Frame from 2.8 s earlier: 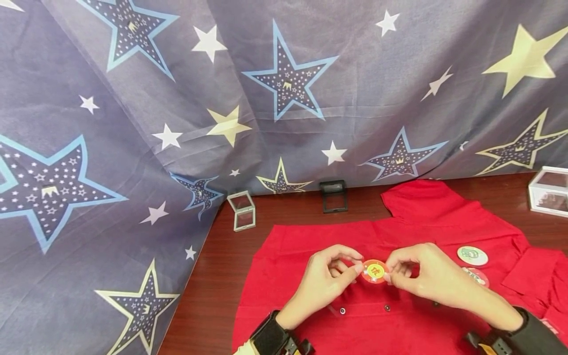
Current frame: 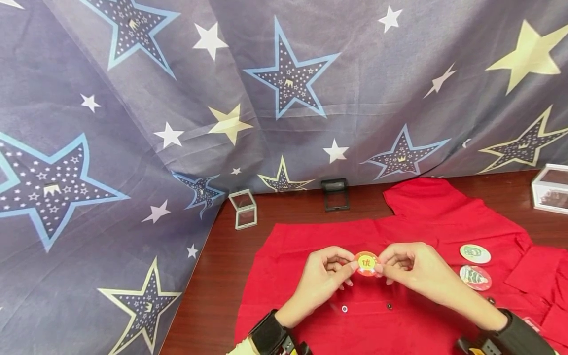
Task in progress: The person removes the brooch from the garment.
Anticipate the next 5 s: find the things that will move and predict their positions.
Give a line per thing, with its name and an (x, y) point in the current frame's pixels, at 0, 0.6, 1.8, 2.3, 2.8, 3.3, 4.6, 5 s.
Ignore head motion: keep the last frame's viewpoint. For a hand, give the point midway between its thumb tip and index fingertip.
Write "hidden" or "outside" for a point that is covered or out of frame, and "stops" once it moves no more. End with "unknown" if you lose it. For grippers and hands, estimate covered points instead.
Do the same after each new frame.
red and yellow round brooch: (367, 263) (336, 250) (266, 225) (248, 214) stops
left hand: (346, 262) (317, 250) (250, 226) (234, 216) (232, 215) stops
right hand: (366, 268) (379, 270) (400, 272) (411, 273) (411, 272) (433, 260) (466, 239) (471, 241)

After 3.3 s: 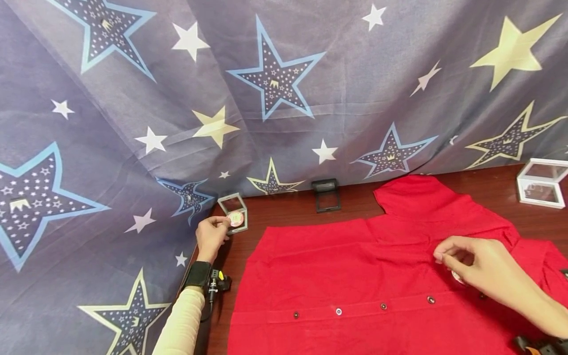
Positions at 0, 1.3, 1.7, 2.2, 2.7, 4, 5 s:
left hand: (220, 219) (217, 222) (217, 220) (256, 212) (315, 217) (429, 239) (437, 240)
right hand: (424, 259) (456, 236) (461, 237) (462, 237) (464, 242) (460, 247) (459, 246)

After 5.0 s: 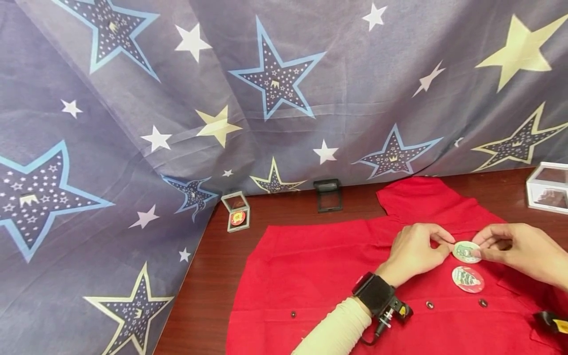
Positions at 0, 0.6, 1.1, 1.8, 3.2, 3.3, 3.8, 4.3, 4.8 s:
white round brooch with green emblem: (467, 251) (466, 261) (468, 264) (471, 268) (474, 273) stops
left hand: (438, 244) (439, 258) (444, 263) (443, 262) (444, 268) stops
right hand: (462, 250) (464, 259) (467, 265) (463, 269) (464, 276) stops

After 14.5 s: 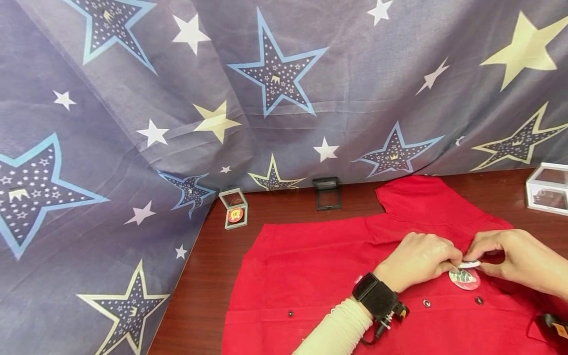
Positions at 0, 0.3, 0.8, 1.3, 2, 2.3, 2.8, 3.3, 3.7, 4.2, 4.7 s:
white round brooch with green emblem: (469, 264) (469, 264) (469, 263) (469, 262) (465, 262) (460, 260) (449, 261) (430, 273) (419, 286) (409, 304) (395, 287)
left hand: (438, 265) (439, 265) (438, 265) (439, 262) (437, 265) (433, 265) (422, 263) (404, 276) (391, 291) (382, 309) (372, 298)
right hand: (457, 265) (458, 265) (458, 262) (464, 261) (463, 262) (449, 263) (446, 264) (432, 277) (423, 291) (417, 311) (408, 284)

